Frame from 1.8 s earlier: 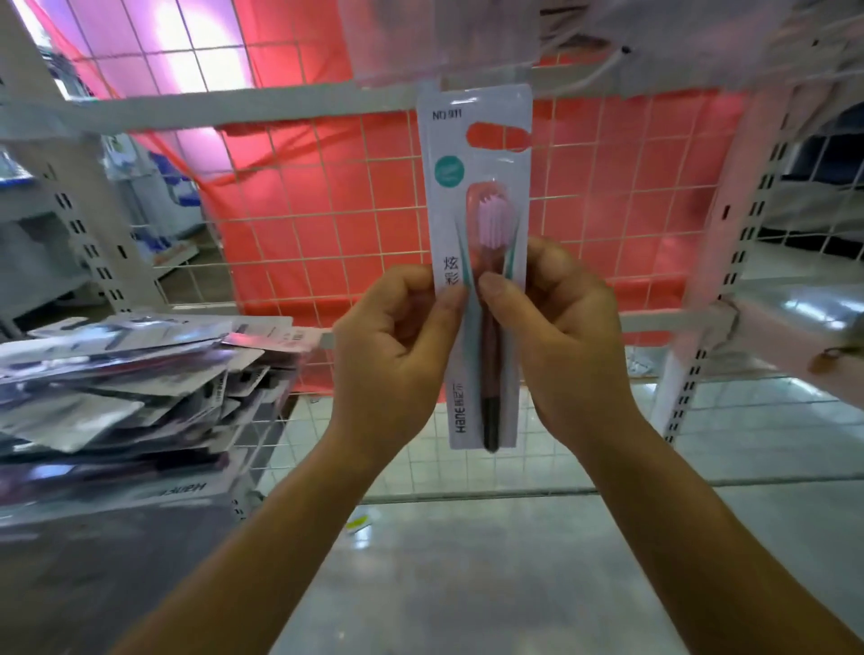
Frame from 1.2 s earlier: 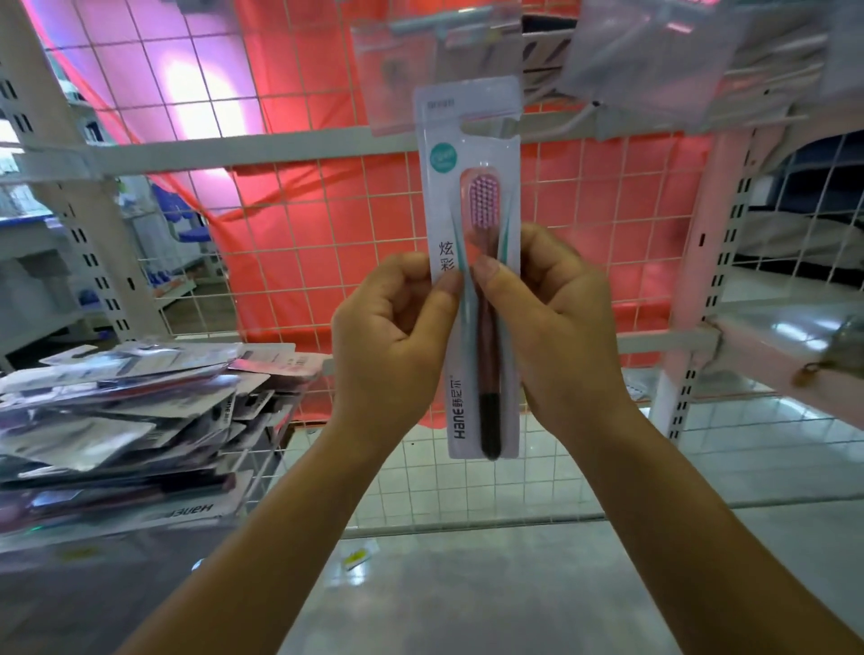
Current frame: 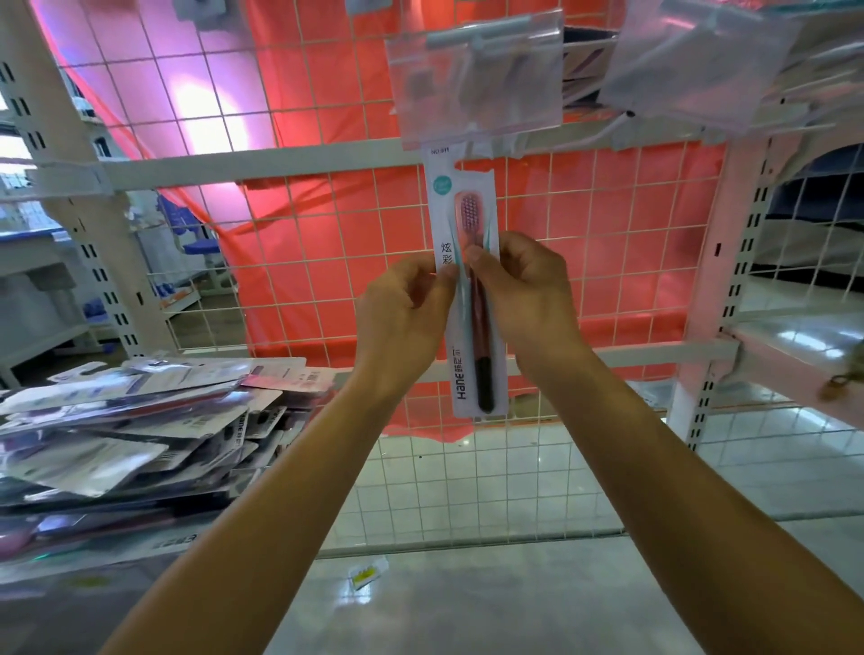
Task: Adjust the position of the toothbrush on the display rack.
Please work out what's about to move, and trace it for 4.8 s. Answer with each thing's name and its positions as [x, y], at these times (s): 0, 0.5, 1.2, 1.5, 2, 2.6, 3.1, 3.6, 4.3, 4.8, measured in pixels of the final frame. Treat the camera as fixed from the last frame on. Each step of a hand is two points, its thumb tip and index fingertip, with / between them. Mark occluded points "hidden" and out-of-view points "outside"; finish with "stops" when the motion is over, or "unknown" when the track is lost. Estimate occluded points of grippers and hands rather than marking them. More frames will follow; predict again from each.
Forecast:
pink Hane toothbrush pack: [470, 281] [457, 249] [458, 243] [458, 243] hidden hidden hidden hidden hidden hidden
blue Hane toothbrush pack: hidden hidden hidden [600, 61] [600, 61] [600, 61] [600, 61] [600, 61] outside outside
left hand: [455, 260]/[463, 268] [449, 292]/[433, 274] [470, 360]/[465, 367] [462, 372]/[460, 375] [480, 411]/[465, 424] [392, 198]/[339, 244] outside [625, 30]/[578, 20] outside outside/[544, 26]
right hand: [469, 244]/[464, 262] [452, 219]/[458, 243] [495, 327]/[502, 355] [479, 355]/[482, 382] [490, 382]/[498, 434] [447, 89]/[468, 175] outside outside/[654, 5] outside outside

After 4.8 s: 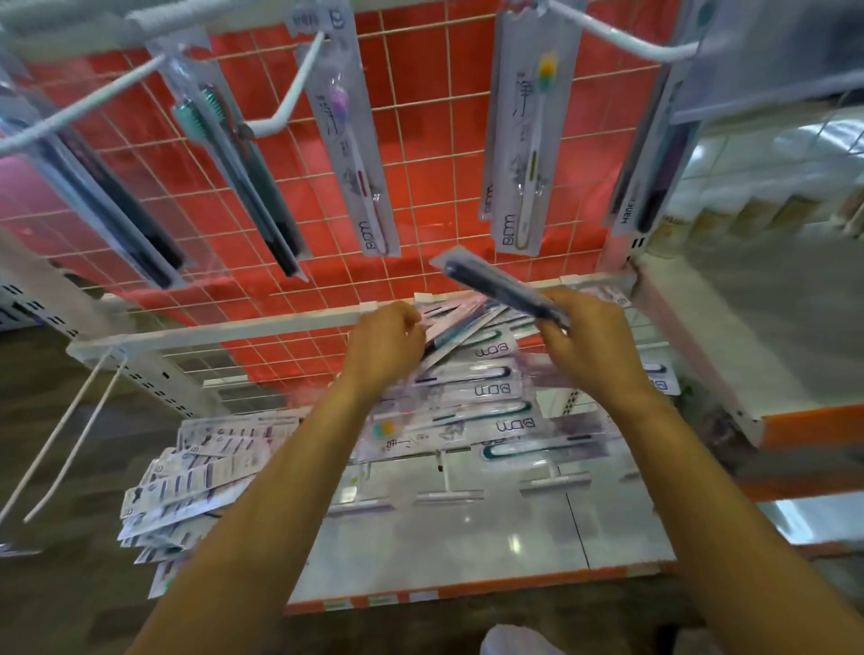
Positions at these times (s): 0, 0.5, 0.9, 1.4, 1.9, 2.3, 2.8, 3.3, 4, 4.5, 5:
blue Hane toothbrush pack: [510, 290] [512, 290] [509, 304] [491, 324] [437, 405] [392, 386] [348, 330] [265, 352] [171, 358] [82, 355] [95, 356]
blue Hane toothbrush pack: [459, 332] [459, 332] [462, 332] [466, 300] [428, 351] [350, 334] [257, 320] [169, 352] [8, 388] outside outside
left hand: [417, 322]/[419, 331] [453, 351]/[432, 332] [447, 355]/[437, 344] [443, 368]/[438, 337] [416, 377]/[400, 383] [361, 402]/[355, 368] [284, 385]/[289, 351] [183, 370]/[199, 357] [10, 373]/[43, 369] outside outside
right hand: [540, 313]/[531, 304] [529, 327]/[532, 292] [516, 332]/[526, 288] [508, 358]/[496, 300] [476, 396]/[427, 362] [413, 358]/[401, 301] [310, 351]/[350, 306] [228, 389]/[238, 337] [132, 397]/[105, 370] [24, 408]/outside [34, 403]/[4, 370]

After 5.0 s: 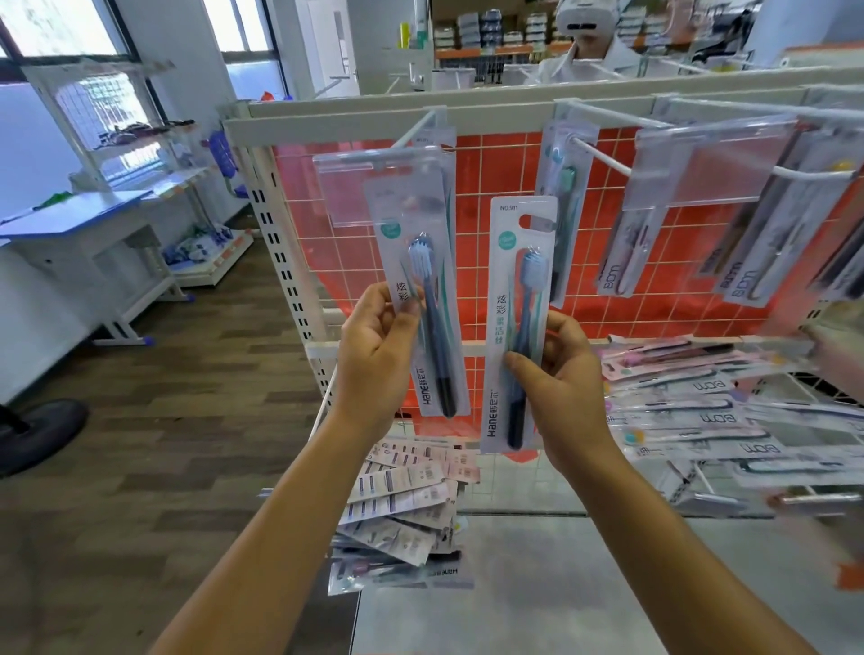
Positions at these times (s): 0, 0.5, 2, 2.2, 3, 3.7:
blue Hane toothbrush pack: [517, 324] [517, 329] [508, 327] [502, 326] [482, 336] [443, 311]
blue Hane toothbrush pack: [425, 297] [427, 294] hidden [437, 227] [434, 228] hidden
right hand: [503, 346]/[515, 316] [504, 349]/[514, 323] [499, 337]/[511, 316] [493, 336]/[506, 315] [475, 342]/[483, 327] [451, 345]/[452, 327]

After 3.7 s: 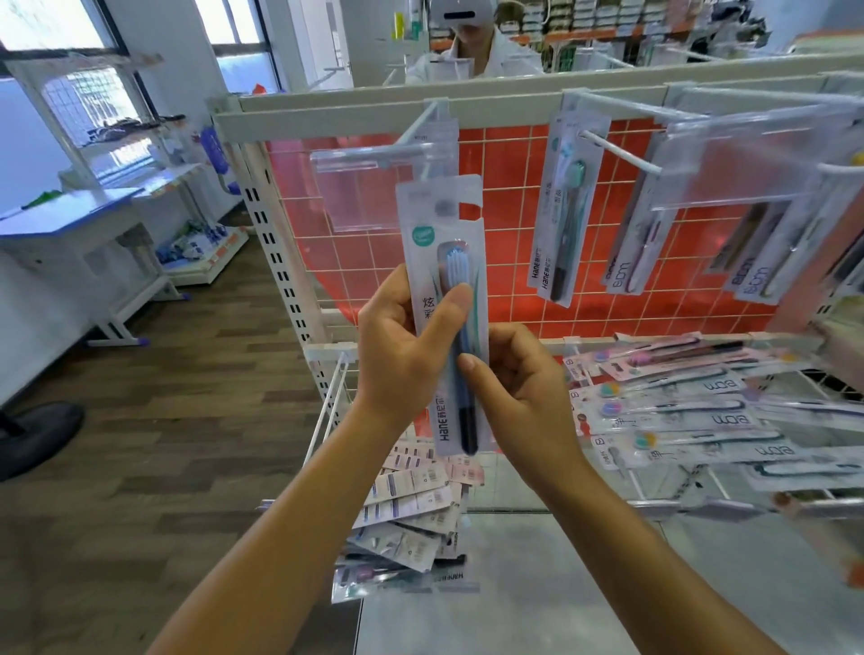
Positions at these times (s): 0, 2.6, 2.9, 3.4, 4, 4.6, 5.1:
blue Hane toothbrush pack: [450, 316] [451, 221] [442, 222] [462, 246] stops
left hand: [461, 285]/[462, 278] [445, 197]/[447, 215] [431, 243]/[421, 256] [523, 374]/[489, 375] [680, 457]/[659, 422] [682, 456]/[675, 430] [687, 453]/[682, 430]
right hand: [459, 354]/[460, 335] [503, 368]/[502, 355] [536, 385]/[533, 373] [604, 411]/[602, 399] [691, 426]/[667, 386] [695, 417]/[672, 398] [685, 417]/[664, 393]

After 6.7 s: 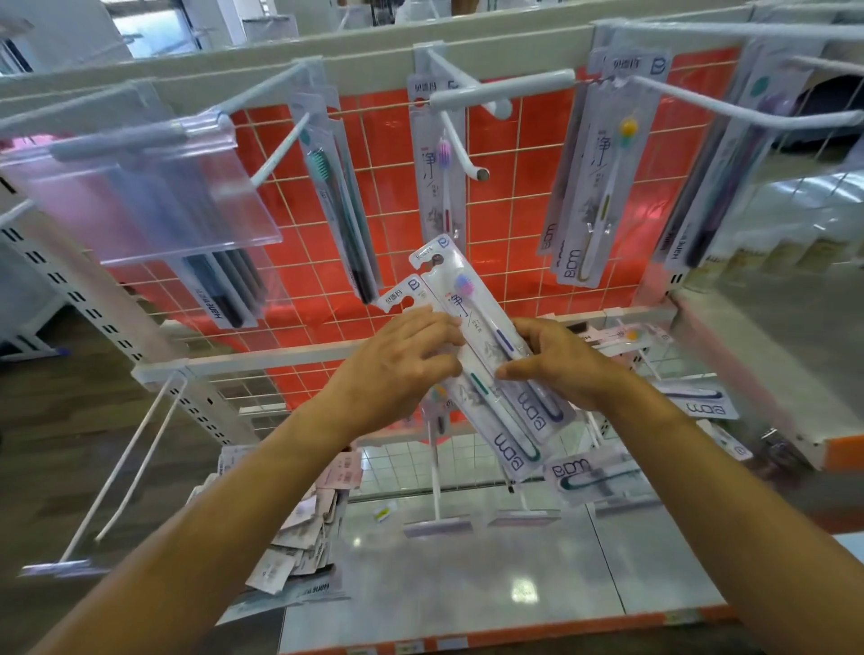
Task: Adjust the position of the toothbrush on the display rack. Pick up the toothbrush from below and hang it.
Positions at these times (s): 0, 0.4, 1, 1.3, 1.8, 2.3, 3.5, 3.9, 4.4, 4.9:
green-yellow BDM toothbrush pack: [473, 385] [472, 351] [467, 351] [461, 353] [450, 354] [442, 377] [364, 415] [307, 434] [299, 443] [408, 435]
pink-blue BDM toothbrush pack: [493, 338] [511, 319] [511, 325] [504, 329] [500, 329] [494, 364] [410, 414] [340, 431] [325, 446] [459, 430]
left hand: [445, 362]/[447, 365] [433, 361]/[445, 303] [493, 369]/[453, 300] [490, 362]/[443, 298] [485, 366]/[438, 313] [471, 371]/[451, 345] [370, 399]/[385, 384] [311, 426]/[332, 407] [318, 484]/[324, 419] [404, 418]/[426, 406]
right hand: [494, 374]/[480, 342] [499, 353]/[498, 326] [497, 352]/[495, 327] [499, 344]/[486, 328] [519, 332]/[490, 330] [501, 359]/[476, 355] [435, 392]/[410, 391] [378, 410]/[351, 402] [372, 421]/[340, 417] [481, 409]/[452, 406]

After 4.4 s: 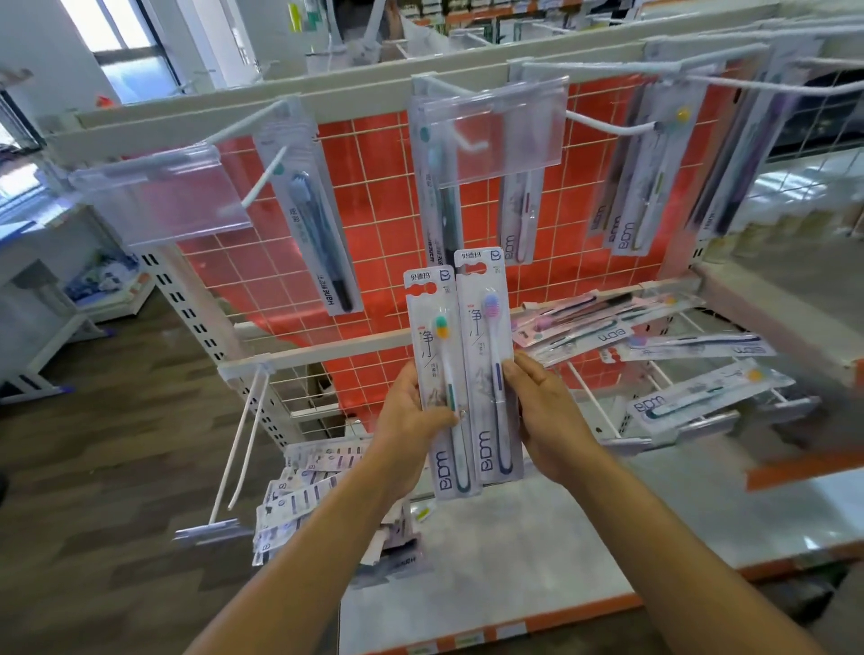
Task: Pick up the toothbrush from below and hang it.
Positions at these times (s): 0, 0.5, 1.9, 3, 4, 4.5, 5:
green-yellow BDM toothbrush pack: [443, 382] [533, 367] [625, 421] [606, 454] [583, 487] [574, 499] [570, 519]
pink-blue BDM toothbrush pack: [489, 367] [583, 347] [674, 399] [647, 431] [620, 472] [609, 489] [601, 510]
left hand: [459, 417]/[453, 366] [526, 356]/[541, 346] [629, 416]/[625, 401] [620, 453]/[611, 445] unknown
right hand: [503, 359]/[476, 357] [593, 340]/[571, 339] [686, 399]/[663, 396] [665, 438]/[633, 442] unknown

